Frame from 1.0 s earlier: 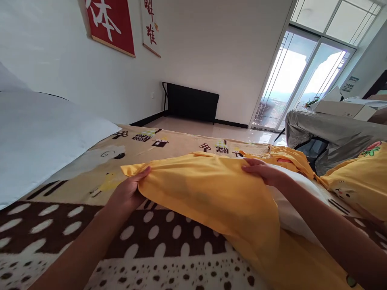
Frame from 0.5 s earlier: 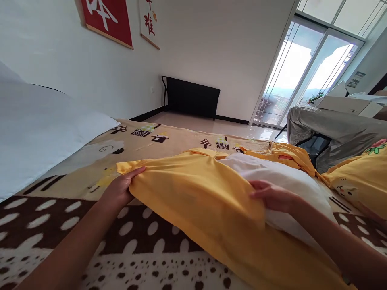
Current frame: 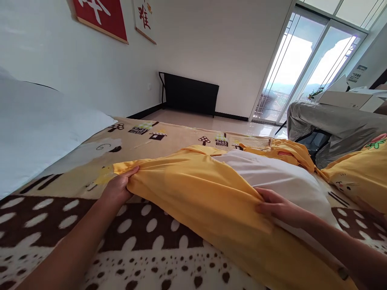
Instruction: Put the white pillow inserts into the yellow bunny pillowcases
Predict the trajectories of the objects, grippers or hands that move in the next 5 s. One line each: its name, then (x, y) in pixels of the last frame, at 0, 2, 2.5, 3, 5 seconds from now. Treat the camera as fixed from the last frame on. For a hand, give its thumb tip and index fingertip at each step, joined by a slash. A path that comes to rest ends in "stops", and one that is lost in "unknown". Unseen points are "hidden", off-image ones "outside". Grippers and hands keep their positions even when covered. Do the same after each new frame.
yellow bunny pillowcase: (209, 205) (198, 205) (216, 204) (236, 222) (215, 215)
left hand: (139, 168)/(141, 165) (145, 205)/(152, 193) (193, 184)/(186, 179) unknown
right hand: (258, 213)/(246, 204) (242, 240)/(236, 234) (256, 227)/(243, 217) (282, 228)/(286, 221) (252, 243)/(249, 228)

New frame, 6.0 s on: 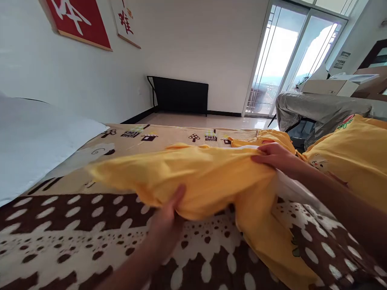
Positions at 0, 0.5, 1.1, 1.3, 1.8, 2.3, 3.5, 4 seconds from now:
yellow bunny pillowcase: (203, 181) (201, 201) (190, 196) (189, 196) (179, 162) (184, 164) (186, 171) (189, 175)
white pillow insert: (287, 185) (262, 182) (254, 174) (254, 174) (246, 147) (249, 160) (227, 150) (227, 150)
left hand: (184, 188)/(182, 182) (161, 184)/(167, 178) (161, 161)/(159, 165) (164, 158)/(159, 160) (146, 144)/(144, 128) (146, 147)/(145, 149) (172, 161)/(170, 154) (169, 163)/(173, 169)
right hand: (249, 165)/(256, 168) (231, 156)/(230, 156) (214, 157)/(215, 157) (215, 157)/(217, 160) (231, 110)/(239, 115) (244, 132)/(248, 133) (188, 117)/(187, 126) (186, 140)/(182, 135)

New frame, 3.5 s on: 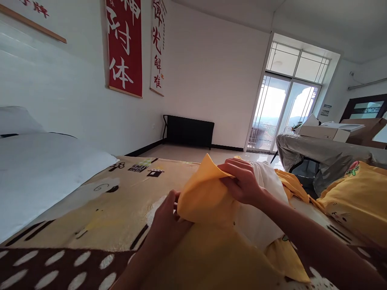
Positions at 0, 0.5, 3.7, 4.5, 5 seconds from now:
yellow bunny pillowcase: (209, 230) (210, 234) (200, 222) (195, 225) (200, 225)
left hand: (191, 213)/(189, 203) (189, 215)/(191, 222) unknown
right hand: (220, 174)/(216, 180) (211, 192)/(207, 186) (199, 216)/(195, 216) (202, 222)/(201, 225) (206, 216)/(207, 224)

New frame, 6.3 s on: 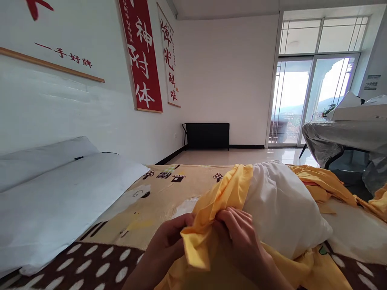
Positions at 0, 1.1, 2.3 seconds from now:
left hand: (201, 239)/(198, 237) (202, 237)/(210, 246) (197, 244)/(194, 245)
right hand: (216, 220)/(216, 230) (214, 238)/(220, 244) (216, 234)/(211, 241)

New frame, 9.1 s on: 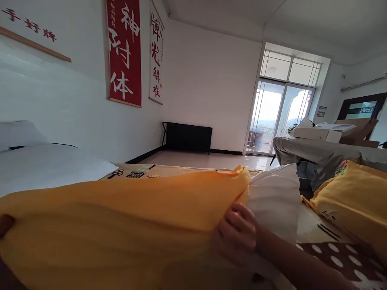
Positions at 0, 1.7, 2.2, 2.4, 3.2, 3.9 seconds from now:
yellow bunny pillowcase: (139, 226) (217, 155) (220, 194) (222, 194) (230, 193) (227, 200)
white pillow insert: (272, 209) (289, 163) (246, 259) (245, 254) (237, 261) (251, 246)
right hand: (214, 232)/(215, 237) (246, 138)/(245, 138) (229, 181)/(229, 174) unknown

